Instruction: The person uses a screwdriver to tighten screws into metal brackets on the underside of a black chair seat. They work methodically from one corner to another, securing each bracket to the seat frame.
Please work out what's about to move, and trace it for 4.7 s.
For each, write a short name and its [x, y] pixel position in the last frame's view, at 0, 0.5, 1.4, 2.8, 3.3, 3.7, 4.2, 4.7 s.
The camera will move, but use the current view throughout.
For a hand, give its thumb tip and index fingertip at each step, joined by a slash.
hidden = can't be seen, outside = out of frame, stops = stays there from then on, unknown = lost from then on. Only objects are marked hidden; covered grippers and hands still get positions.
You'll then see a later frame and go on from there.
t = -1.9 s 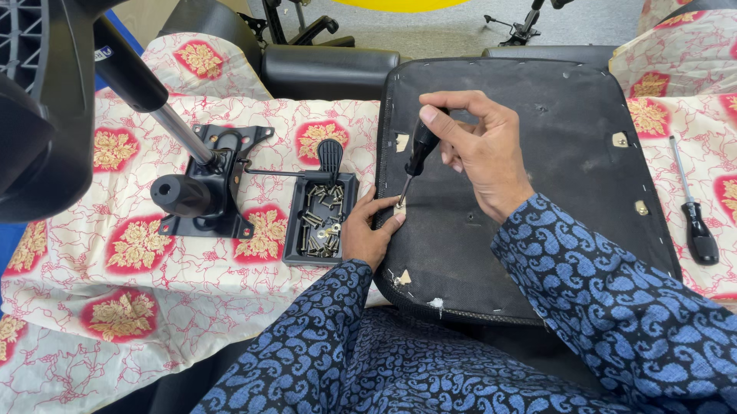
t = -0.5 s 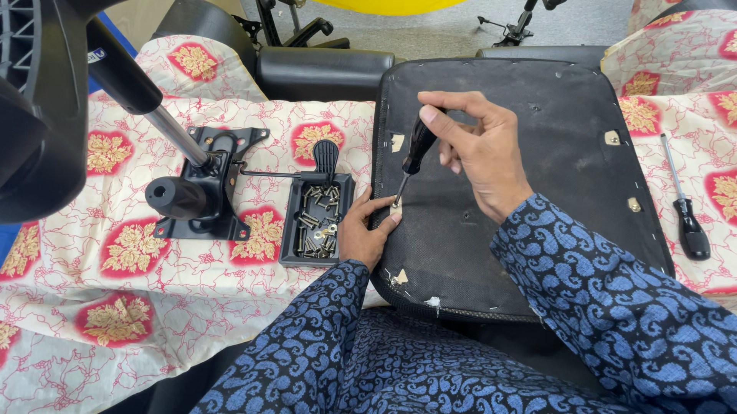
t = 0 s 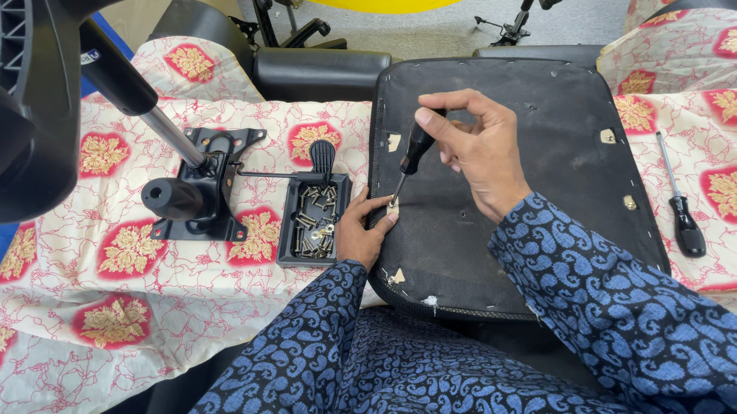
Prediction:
right hand: [420, 116]/[420, 103] [415, 120]/[413, 103] [435, 110]/[416, 96] [432, 111]/[412, 97] [444, 118]/[417, 99] [423, 118]/[416, 92] stops

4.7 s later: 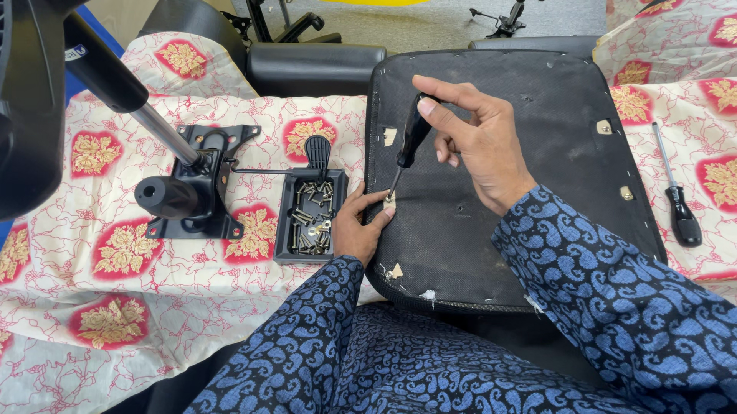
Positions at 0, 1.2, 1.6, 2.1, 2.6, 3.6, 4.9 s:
right hand: [424, 109]/[415, 86] [429, 110]/[426, 87] [432, 109]/[425, 87] [430, 106]/[425, 88] [422, 114]/[419, 101] [423, 108]/[413, 89] [423, 105]/[411, 94]

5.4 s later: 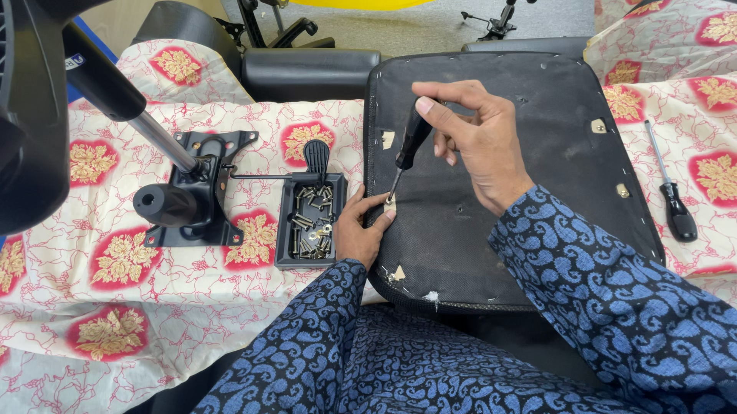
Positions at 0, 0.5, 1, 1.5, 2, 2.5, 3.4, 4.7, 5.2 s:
right hand: [426, 109]/[416, 93] [420, 107]/[414, 99] [423, 108]/[418, 93] [420, 113]/[412, 99] [426, 105]/[411, 98] [422, 101]/[411, 93] [431, 90]/[412, 85] [439, 97]/[419, 80] [431, 99]/[418, 77]

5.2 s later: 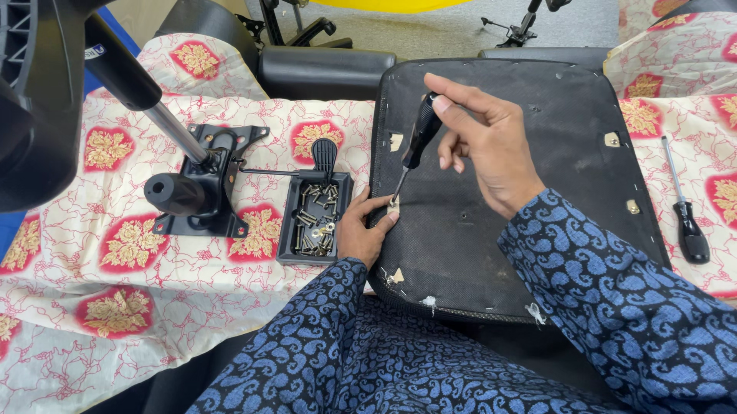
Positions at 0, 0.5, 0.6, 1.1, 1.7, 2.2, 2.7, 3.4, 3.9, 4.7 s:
black-handled screwdriver: [415, 151] [415, 151] [416, 155] [416, 156] [413, 155] [415, 155] [420, 149] [481, 181] [468, 178] [468, 178]
right hand: [439, 105]/[427, 83] [444, 106]/[428, 83] [449, 111]/[427, 93] [447, 111]/[423, 95] [445, 108]/[426, 95] [446, 110]/[424, 96] [440, 109]/[428, 86] [510, 147]/[527, 145] [437, 161]/[448, 146] [395, 210]/[386, 194]

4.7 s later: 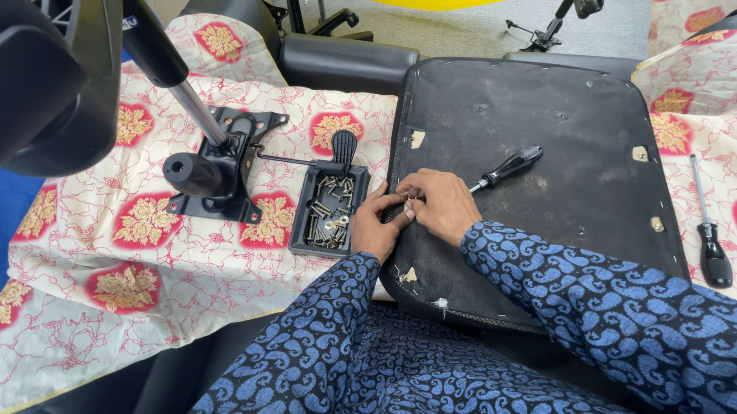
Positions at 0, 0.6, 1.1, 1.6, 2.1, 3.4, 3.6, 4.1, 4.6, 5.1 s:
right hand: [410, 207]/[402, 190] [408, 204]/[392, 180] [408, 210]/[390, 183] [406, 200]/[396, 182] [408, 200]/[406, 190] [410, 207]/[388, 176] [407, 200]/[394, 177] stops

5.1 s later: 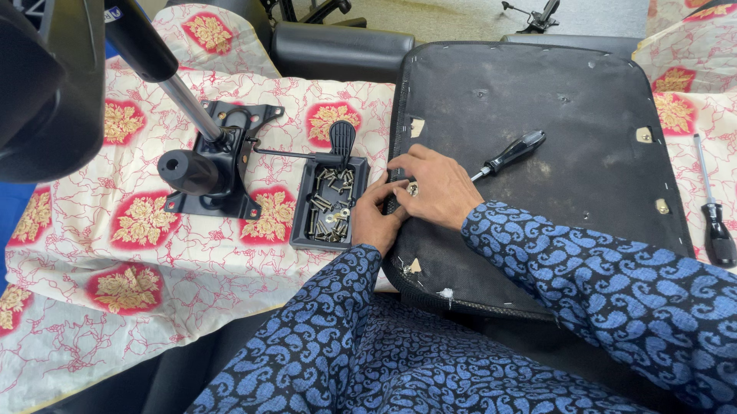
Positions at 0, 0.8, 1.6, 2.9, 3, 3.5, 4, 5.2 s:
left hand: [413, 207]/[404, 181] [416, 208]/[404, 181] [412, 209]/[399, 184] [413, 205]/[403, 183] [413, 206]/[403, 180] [414, 207]/[403, 181] [414, 207]/[402, 182] [336, 196]/[333, 194]
right hand: [403, 190]/[396, 167] [406, 186]/[399, 164] [405, 196]/[387, 176] [404, 193]/[393, 175] [404, 190]/[389, 169] [406, 187]/[396, 163] [409, 196]/[388, 166] [428, 183]/[416, 195]

